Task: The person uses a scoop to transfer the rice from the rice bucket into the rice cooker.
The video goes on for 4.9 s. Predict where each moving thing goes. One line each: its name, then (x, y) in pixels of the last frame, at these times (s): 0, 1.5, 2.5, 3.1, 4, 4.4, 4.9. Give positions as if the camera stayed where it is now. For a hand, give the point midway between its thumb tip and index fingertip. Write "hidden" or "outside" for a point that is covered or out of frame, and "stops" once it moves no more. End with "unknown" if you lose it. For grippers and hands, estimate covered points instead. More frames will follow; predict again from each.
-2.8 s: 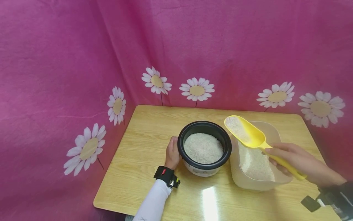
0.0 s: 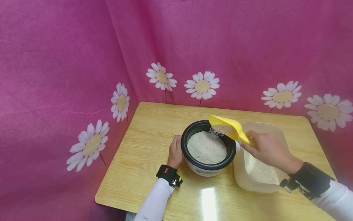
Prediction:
yellow plastic scoop: (233, 130) (255, 126) (273, 134) (273, 140) (271, 144) (269, 146) (268, 150)
right hand: (243, 142) (264, 139) (281, 148) (282, 154) (279, 158) (273, 161) (271, 163)

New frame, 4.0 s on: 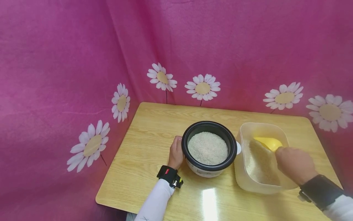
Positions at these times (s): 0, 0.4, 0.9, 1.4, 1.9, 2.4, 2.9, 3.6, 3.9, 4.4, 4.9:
yellow plastic scoop: (272, 145) (270, 147) (269, 151) (263, 154) (257, 156) (256, 157) (256, 158) (256, 157) (256, 155) (257, 151) (260, 150)
right hand: (280, 159) (274, 162) (272, 164) (269, 167) (262, 166) (259, 167) (259, 168) (260, 167) (262, 165) (263, 162) (263, 158)

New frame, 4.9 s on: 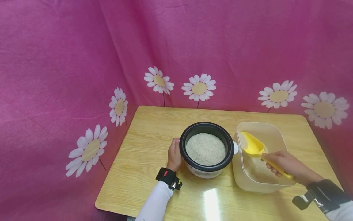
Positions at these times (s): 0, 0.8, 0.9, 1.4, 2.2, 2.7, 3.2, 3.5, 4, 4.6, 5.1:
yellow plastic scoop: (256, 149) (259, 147) (260, 147) (263, 147) (272, 145) (271, 142) (252, 144) (244, 146) (234, 142) (227, 138) (225, 133)
right hand: (260, 157) (263, 154) (263, 154) (266, 153) (275, 155) (275, 154) (259, 156) (250, 157) (244, 156) (236, 151) (235, 146)

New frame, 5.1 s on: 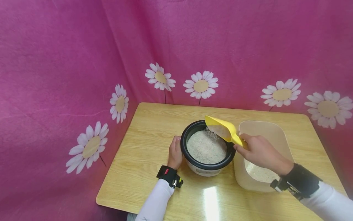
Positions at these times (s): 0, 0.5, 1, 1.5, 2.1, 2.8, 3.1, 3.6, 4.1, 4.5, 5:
yellow plastic scoop: (227, 132) (229, 127) (228, 126) (243, 123) (279, 126) (319, 153) (321, 167) (311, 181) (305, 186) (302, 188) (294, 190)
right hand: (237, 145) (240, 141) (239, 141) (250, 138) (279, 145) (311, 172) (311, 187) (302, 195) (300, 196) (298, 198) (292, 198)

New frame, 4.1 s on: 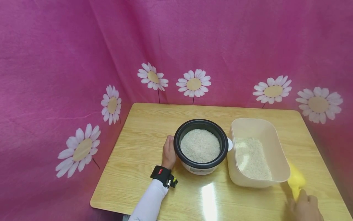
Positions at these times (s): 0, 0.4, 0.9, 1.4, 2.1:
yellow plastic scoop: (296, 180) (294, 183) (286, 185) stops
right hand: (292, 191) (290, 193) (285, 193) (280, 196) (283, 193)

